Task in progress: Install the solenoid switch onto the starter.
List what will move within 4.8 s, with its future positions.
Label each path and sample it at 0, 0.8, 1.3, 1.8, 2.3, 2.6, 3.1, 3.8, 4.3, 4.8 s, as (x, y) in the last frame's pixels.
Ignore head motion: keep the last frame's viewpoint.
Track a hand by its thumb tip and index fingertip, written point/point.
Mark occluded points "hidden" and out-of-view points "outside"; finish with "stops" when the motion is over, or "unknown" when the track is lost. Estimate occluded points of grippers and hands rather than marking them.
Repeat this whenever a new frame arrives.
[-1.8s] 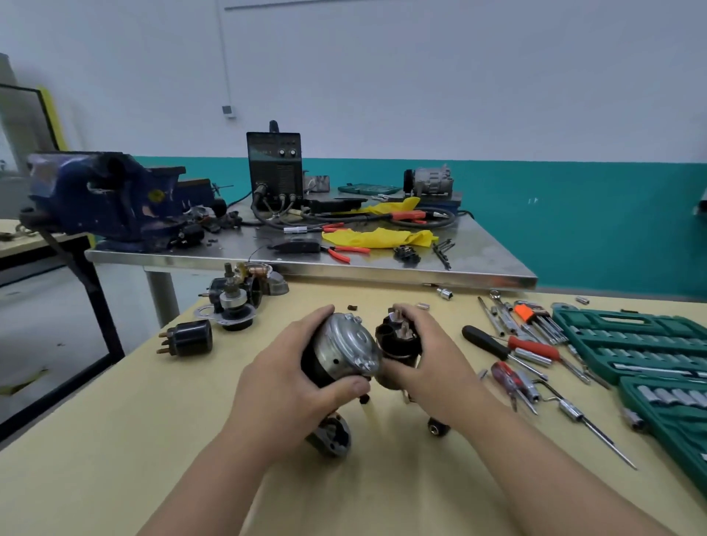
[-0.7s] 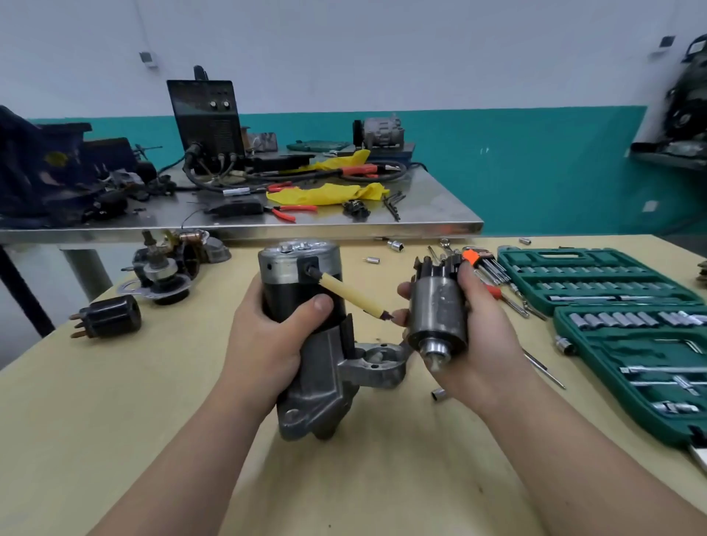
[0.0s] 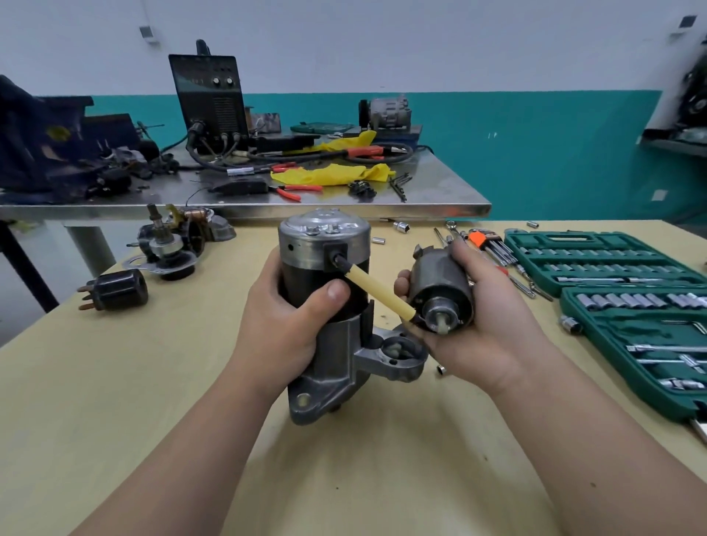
starter motor with yellow lead: (329, 318) (321, 326) (309, 319) (304, 318) (314, 323) (332, 337) (315, 325) (340, 316) (329, 307) (330, 306)
silver cylindrical solenoid switch: (440, 290) (468, 280) (440, 290) (458, 301) (440, 304) (442, 308) (450, 296) (404, 302) (386, 295) (393, 288)
left hand: (347, 285)/(333, 251) (310, 286)/(322, 257) (295, 273)/(311, 258) (289, 270)/(307, 260) (291, 286)/(312, 264) (331, 294)/(336, 259) (295, 286)/(312, 257) (335, 264)/(334, 253) (313, 250)/(323, 262) (313, 249)/(327, 268)
right hand: (441, 237)/(410, 257) (502, 225)/(430, 241) (449, 256)/(405, 275) (451, 259)/(399, 277) (457, 244)/(401, 274) (469, 235)/(403, 263) (473, 230)/(409, 261) (416, 251)/(408, 230) (395, 242)/(382, 227) (364, 316)/(386, 213)

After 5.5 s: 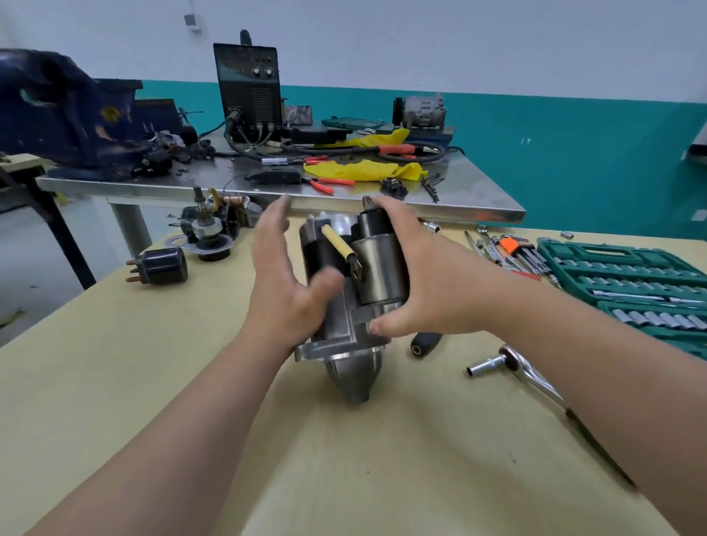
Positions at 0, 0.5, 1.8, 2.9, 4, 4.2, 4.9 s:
starter motor with yellow lead: (340, 309) (343, 366) (346, 348) (365, 354) (366, 353) (366, 360) (365, 364)
silver cylindrical solenoid switch: (379, 261) (353, 276) (336, 273) (333, 277) (346, 273) (338, 280) (341, 282)
small silver mounting bolt: hidden hidden (386, 279) (388, 299) (391, 296) (388, 304) (386, 308)
left hand: (356, 258)/(297, 196) (390, 351)/(337, 218) (364, 328)/(337, 235) (394, 323)/(315, 237) (391, 316)/(345, 242) (385, 323)/(333, 251) (387, 328)/(337, 254)
right hand: (361, 332)/(355, 196) (351, 325)/(334, 262) (383, 257)/(381, 266) (390, 303)/(384, 300) (394, 283)/(400, 314) (392, 291)/(400, 325) (384, 286)/(386, 312)

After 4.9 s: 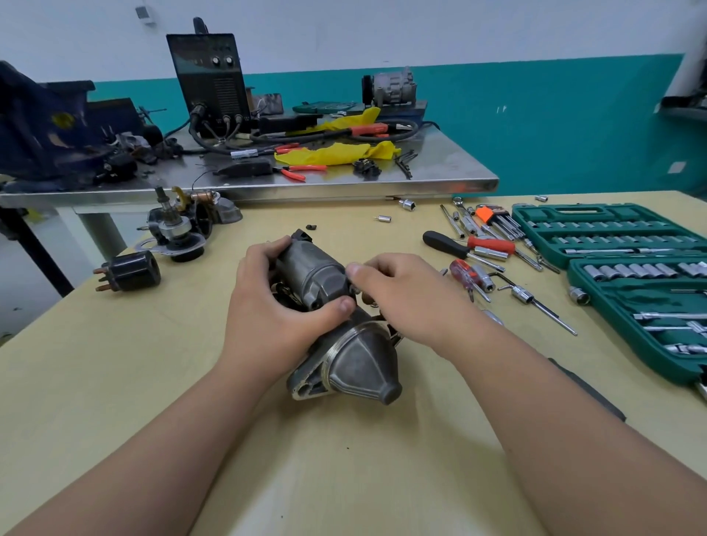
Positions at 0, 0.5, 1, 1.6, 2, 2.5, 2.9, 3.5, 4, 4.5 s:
starter motor with yellow lead: (335, 345) (334, 345) (345, 347) (359, 347) (359, 344) (362, 343) (361, 345) (360, 345) (366, 338) (339, 351)
silver cylindrical solenoid switch: (303, 265) (304, 268) (304, 271) (310, 273) (310, 274) (311, 273) (310, 273) (310, 275) (311, 275) (316, 285)
small silver mounting bolt: (352, 287) (351, 293) (360, 289) (370, 284) (372, 284) (373, 283) (372, 285) (388, 264) (402, 245) (365, 243)
left hand: (352, 306)/(298, 238) (345, 314)/(298, 247) (362, 309)/(290, 251) (375, 308)/(292, 253) (378, 308)/(295, 253) (377, 309)/(293, 252) (377, 310)/(294, 254) (371, 311)/(294, 257) (385, 313)/(292, 245) (332, 320)/(304, 251)
right hand: (348, 265)/(353, 291) (363, 268)/(342, 295) (360, 275)/(359, 296) (376, 258)/(389, 305) (378, 260)/(396, 304) (374, 256)/(393, 300) (378, 255)/(389, 300) (364, 269)/(385, 309) (406, 249)/(390, 272) (375, 242)/(363, 255)

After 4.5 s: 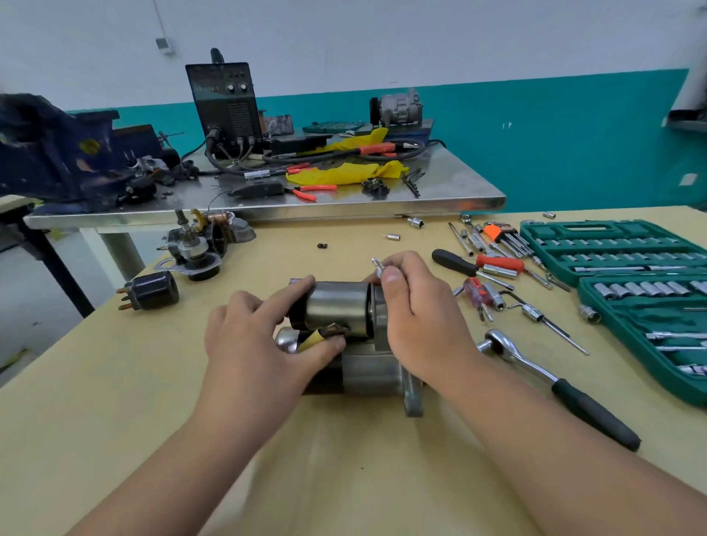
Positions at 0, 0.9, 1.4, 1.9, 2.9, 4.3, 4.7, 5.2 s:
starter motor with yellow lead: (353, 371) (354, 368) (356, 370) (360, 376) (367, 377) (356, 369) stops
silver cylindrical solenoid switch: (331, 307) (335, 303) (334, 306) (332, 316) (343, 322) (348, 309) (364, 313) (369, 306)
small silver mounting bolt: (378, 266) (403, 313) (400, 325) (392, 338) (390, 343) (395, 324) (398, 322) (399, 319)
left hand: (347, 341)/(319, 274) (358, 325)/(353, 286) (348, 318)/(351, 295) (347, 349)/(352, 297) (367, 373)/(362, 298) (370, 346)/(384, 272) (413, 337)/(418, 281) (401, 345)/(405, 288)
right hand: (387, 265)/(375, 277) (402, 310)/(407, 315) (404, 323)/(407, 333) (392, 336)/(403, 344) (398, 328)/(402, 354) (394, 316)/(404, 349) (396, 308)/(416, 351) (400, 313)/(397, 322)

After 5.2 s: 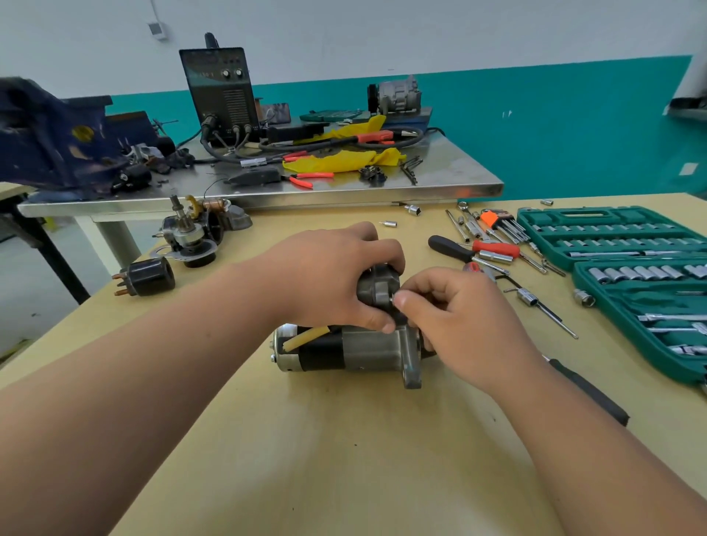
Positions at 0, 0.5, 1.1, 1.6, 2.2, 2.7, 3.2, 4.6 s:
starter motor with yellow lead: (353, 348) (356, 353) (332, 343) (327, 351) (327, 350) (326, 351) (330, 350) (335, 351)
silver cylindrical solenoid switch: (363, 287) (368, 290) (330, 278) (332, 290) (334, 290) (341, 291) (352, 291) hidden
green-handled ratchet wrench with socket: (556, 366) (556, 366) (556, 366) (513, 320) (473, 326) (466, 356) (469, 366) (401, 255)
left hand: (395, 325)/(399, 270) (405, 319)/(403, 271) (370, 290)/(370, 265) (365, 311)/(366, 273) (368, 300)/(363, 273) (370, 314)/(365, 271) (382, 314)/(368, 279) (385, 313)/(372, 288)
right hand: (394, 293)/(390, 302) (390, 282)/(400, 322) (515, 344)/(459, 327) (461, 318)/(463, 313) (393, 292)/(373, 286) (395, 304)/(382, 291) (396, 301)/(382, 286) (396, 260)/(403, 311)

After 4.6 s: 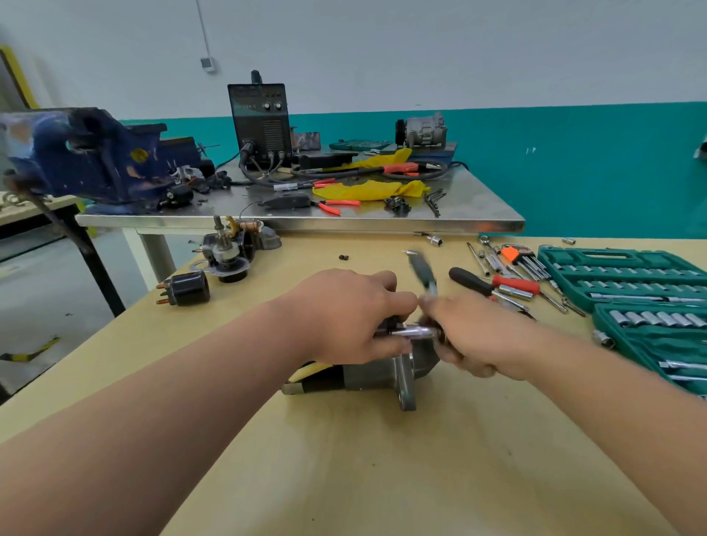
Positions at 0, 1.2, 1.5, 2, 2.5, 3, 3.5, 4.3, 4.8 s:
starter motor with yellow lead: (359, 372) (359, 368) (360, 368) (360, 367) (359, 368) (357, 367) (275, 354) (251, 344) (258, 347)
silver cylindrical solenoid switch: hidden hidden hidden hidden hidden hidden (274, 317) (236, 335) (233, 334)
green-handled ratchet wrench with socket: (429, 290) (440, 271) (432, 261) (430, 267) (443, 251) (446, 256) (455, 318) (416, 327) (416, 327)
left hand: (408, 340)/(396, 315) (407, 334)/(396, 313) (409, 325)/(397, 311) (411, 318)/(397, 310) (408, 329)/(394, 310) (406, 326)/(392, 310) (304, 336)/(304, 311) (279, 358)/(272, 262) (278, 348)/(225, 335)
right hand: (420, 291)/(424, 339) (423, 287)/(426, 329) (421, 290)/(428, 320) (421, 285)/(428, 319) (424, 284)/(429, 309) (420, 279)/(423, 313) (454, 341)/(472, 366) (316, 300)/(316, 306) (276, 318)/(272, 316)

